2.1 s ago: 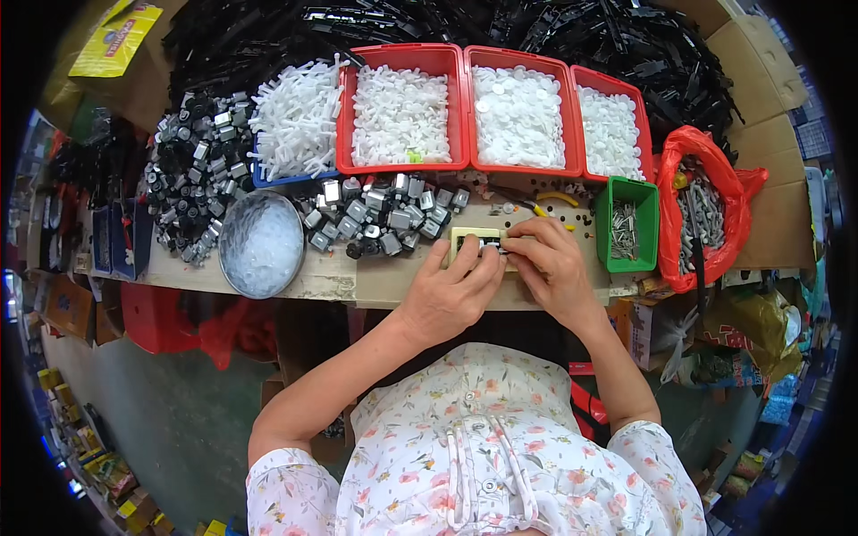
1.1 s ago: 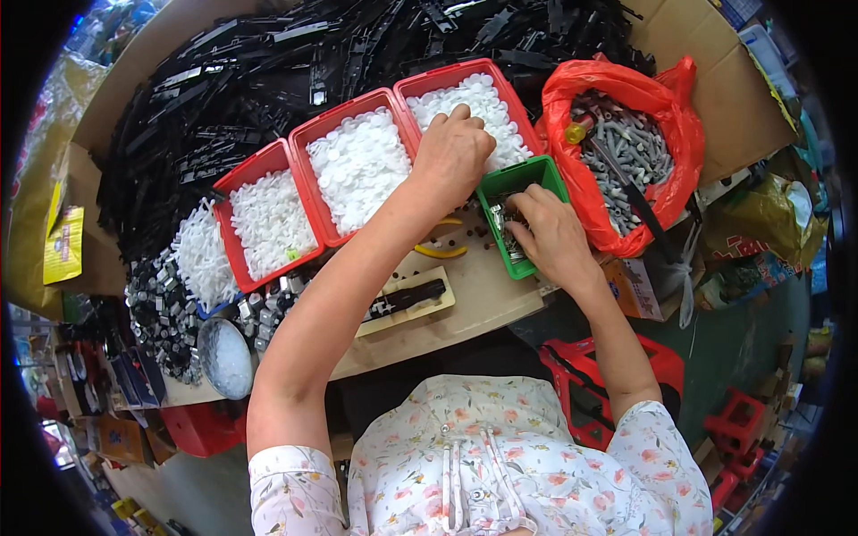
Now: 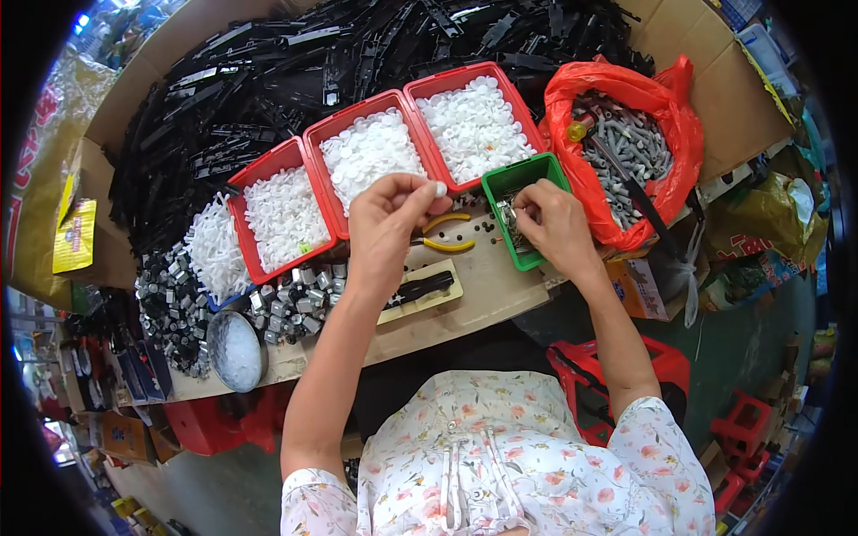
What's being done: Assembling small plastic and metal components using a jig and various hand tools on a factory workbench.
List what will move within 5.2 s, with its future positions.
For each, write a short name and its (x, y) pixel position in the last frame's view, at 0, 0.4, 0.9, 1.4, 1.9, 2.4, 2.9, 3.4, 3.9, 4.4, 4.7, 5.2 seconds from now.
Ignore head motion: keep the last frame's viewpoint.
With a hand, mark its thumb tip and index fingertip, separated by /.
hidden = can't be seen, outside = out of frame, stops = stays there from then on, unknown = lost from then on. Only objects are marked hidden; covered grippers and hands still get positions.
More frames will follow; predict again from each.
small white plastic gear: (440, 189) (449, 239) (435, 258) (429, 266) (407, 274) (402, 280) (396, 292) stops
thin metal pin: (513, 210) (479, 243) (442, 255) (435, 263) (414, 269) (409, 275) (405, 287) (410, 290) (406, 292) hidden hidden hidden
left hand: (434, 185)/(433, 187) (441, 233)/(440, 234) (431, 248)/(434, 249) (419, 265)/(426, 255) (414, 283)/(408, 255) (411, 292)/(402, 268) (405, 300)/(399, 277) (405, 316)/(392, 296) (414, 318)/(410, 301) (409, 321)/(409, 306) (409, 314)/(407, 298) (374, 317)/(365, 300)
right hand: (523, 211)/(525, 207) (490, 241)/(487, 233) (454, 261)/(452, 251) (437, 260)/(440, 254) (424, 276)/(423, 268) (426, 281)/(420, 272) (424, 289)/(415, 280) (432, 292)/(424, 282) (430, 291)/(421, 282) (428, 305)/(409, 290) (484, 240)/(472, 223) (638, 124)/(634, 103)

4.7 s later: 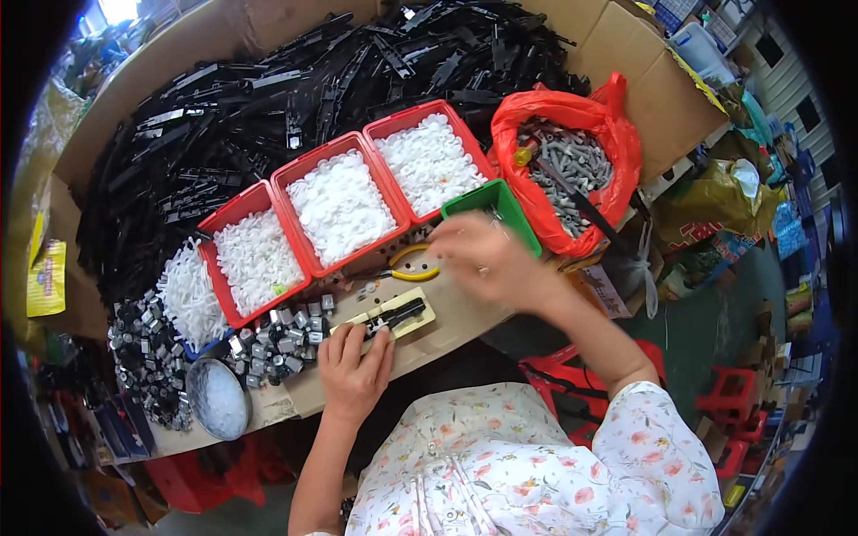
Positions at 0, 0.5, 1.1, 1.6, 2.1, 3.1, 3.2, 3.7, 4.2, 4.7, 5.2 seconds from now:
white plastic rod: hidden hidden hidden hidden (179, 333) (217, 394) (213, 397) (198, 397) (261, 381) (293, 364) (316, 351)
grey plastic sleeve: hidden hidden hidden hidden hidden (521, 147) (515, 148) (421, 254) (323, 351) (342, 346) (351, 338)
left hand: (388, 346)/(384, 331) (357, 351)/(347, 336) (185, 293)/(171, 304) (158, 311)/(157, 312) (192, 325)/(186, 305) (227, 394)/(218, 387) (223, 398)/(214, 390) (207, 398)/(195, 387) (265, 386)/(250, 366) (304, 369)/(291, 346) (320, 351)/(316, 338)
right hand: (452, 267)/(439, 252) (579, 142)/(574, 123) (588, 134)/(586, 122) (581, 135)/(576, 124) (568, 140)/(564, 129) (537, 152)/(532, 140) (531, 151)/(525, 140) (447, 252)/(433, 237) (340, 352)/(328, 338) (356, 340)/(347, 335) (369, 333)/(358, 322)

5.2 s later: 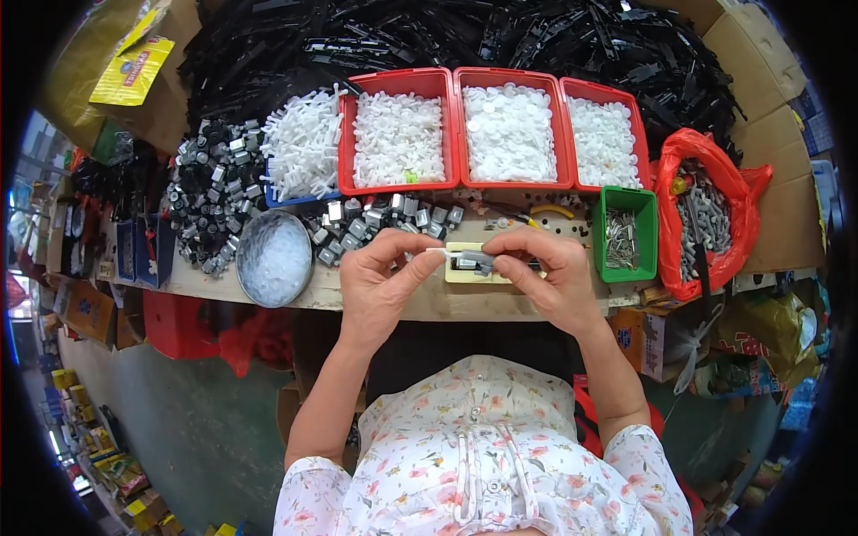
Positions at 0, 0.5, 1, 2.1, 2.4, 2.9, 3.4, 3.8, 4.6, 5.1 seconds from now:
black plastic housing cover: hidden hidden hidden hidden hidden hidden hidden (489, 198) (496, 259) (508, 259)
white plastic rod: (446, 252) (464, 259) (500, 268) (520, 256) (522, 262) (516, 256) (516, 256) (516, 256) hidden hidden
grey plastic sleeve: (477, 257) (490, 263) (519, 274) (530, 262) (527, 264) (534, 263) (534, 263) hidden hidden hidden
left hand: (434, 255)/(435, 241) (449, 252)/(453, 252) (487, 274)/(487, 260) (504, 271)/(509, 257) (502, 269)/(508, 259) (501, 274)/(505, 261) (493, 261)/(495, 225) (474, 198)/(477, 167) (428, 256)/(417, 218) (496, 274)/(502, 253)
right hand: (497, 262)/(490, 245) (496, 282)/(497, 246) (525, 302)/(527, 265) (540, 280)/(540, 255) (541, 278)/(542, 261) (579, 187)/(577, 162) (603, 60)/(603, 53) (523, 214)/(525, 205) (524, 276)/(528, 253) (522, 275)/(525, 251)

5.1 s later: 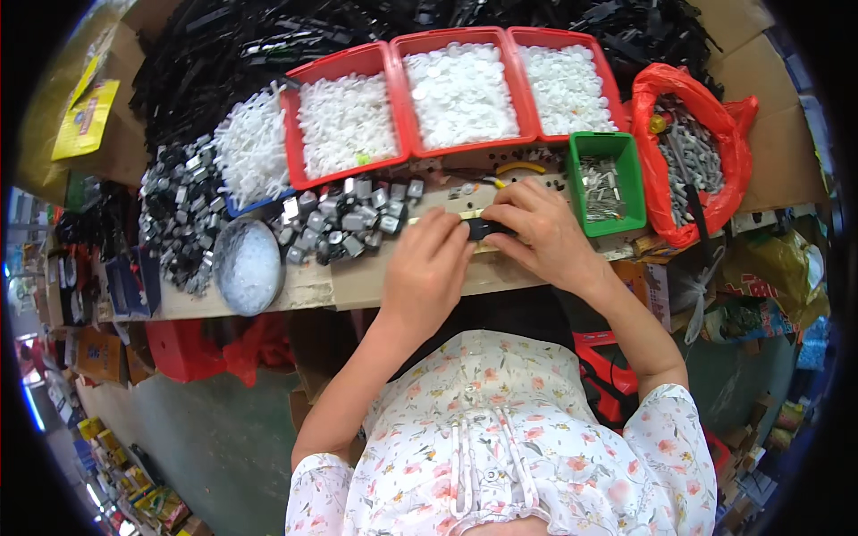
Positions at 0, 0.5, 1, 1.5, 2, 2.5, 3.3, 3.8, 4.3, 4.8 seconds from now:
small mallet with yellow tip: (677, 155) (675, 159) (671, 158) (587, 254) (529, 243) (478, 233) (501, 238) (593, 230) (674, 145) (678, 154)
black plastic housing with motor: (477, 232) (477, 232) (477, 232) (477, 232) (477, 232) (477, 232) (477, 232) (477, 232) (477, 232) (398, 210)
black plastic housing cover: (477, 228) (468, 227) (468, 227) (468, 227) (468, 227) (468, 227) (468, 227) (468, 227) (468, 227) (399, 211)
left hand: (463, 246)/(464, 223) (460, 247)/(465, 227) (454, 247)/(459, 225) (459, 245)/(464, 227) (461, 246)/(466, 224) (485, 281)/(486, 247) (462, 282)/(462, 259) (462, 262)/(463, 245) (468, 243)/(474, 218) (407, 172)/(405, 167)
right hand: (493, 243)/(491, 216) (683, 169)/(689, 168) (671, 177)/(672, 167) (570, 269)/(585, 231) (545, 268)/(543, 236) (510, 256)/(501, 225) (525, 253)/(517, 218) (577, 256)/(579, 224) (680, 153)/(685, 140) (515, 259)/(522, 217)

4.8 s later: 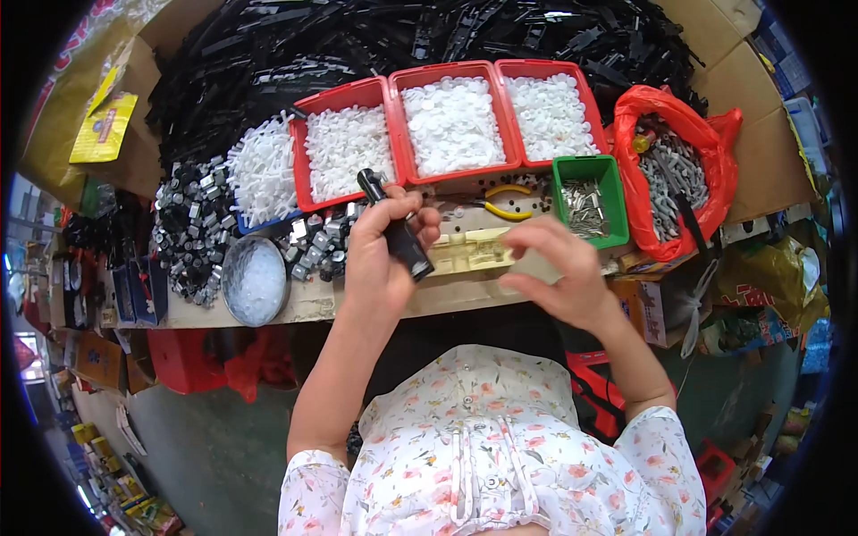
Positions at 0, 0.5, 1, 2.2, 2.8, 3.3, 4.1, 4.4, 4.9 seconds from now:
yellow-handled pliers: (497, 202) (497, 202) (497, 202) (501, 203) (515, 229) (508, 256) (500, 290) (496, 254) (509, 211)
black plastic housing with motor: (398, 230) (413, 246) (419, 246) (400, 258) (487, 275) (448, 275) (436, 326) (360, 358) hidden
black plastic housing cover: (399, 232) (414, 246) (420, 246) (401, 258) (488, 274) (448, 274) (436, 324) hidden hidden
left hand: (407, 196)/(406, 192) (373, 191)/(405, 213) (383, 185)/(411, 221) (362, 216)/(402, 231) (480, 239)/(507, 246) (468, 270)/(462, 255) (427, 298)/(466, 324) (377, 363)/(372, 368) (317, 192)/(317, 185)
right hand: (504, 276)/(510, 237) (449, 295)/(448, 261) (458, 292)/(463, 262) (510, 208)/(521, 203) (514, 232)/(498, 245) (515, 264)/(507, 248) (496, 306)/(506, 292) (494, 279)/(503, 261) (523, 224)/(521, 213)

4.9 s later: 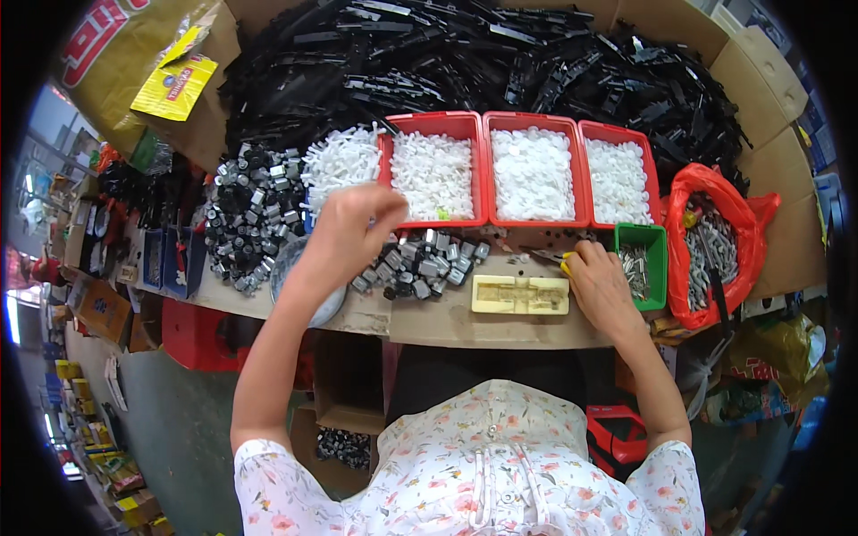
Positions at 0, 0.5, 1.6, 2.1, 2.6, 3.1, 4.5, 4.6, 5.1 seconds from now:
black plastic housing half: hidden hidden (520, 277) (511, 295) (520, 296) stops
small silver motor: hidden hidden hidden hidden hidden (476, 266) (484, 295) stops
left hand: (400, 213)/(399, 206) (394, 130)/(396, 129) (461, 313)/(461, 302) (431, 306)/(431, 299) (419, 294)/(417, 283) (424, 294)/(425, 279) (483, 315)/(485, 295) (491, 315)/(489, 295) (433, 200)/(428, 196)
right hand: (574, 277)/(575, 266) (575, 284)/(573, 268) (533, 289)/(532, 272) (528, 314)/(513, 294) (439, 287)/(441, 266) (481, 284)/(484, 260) (542, 298)/(544, 277) (606, 276)/(610, 262) (625, 271)/(629, 267)

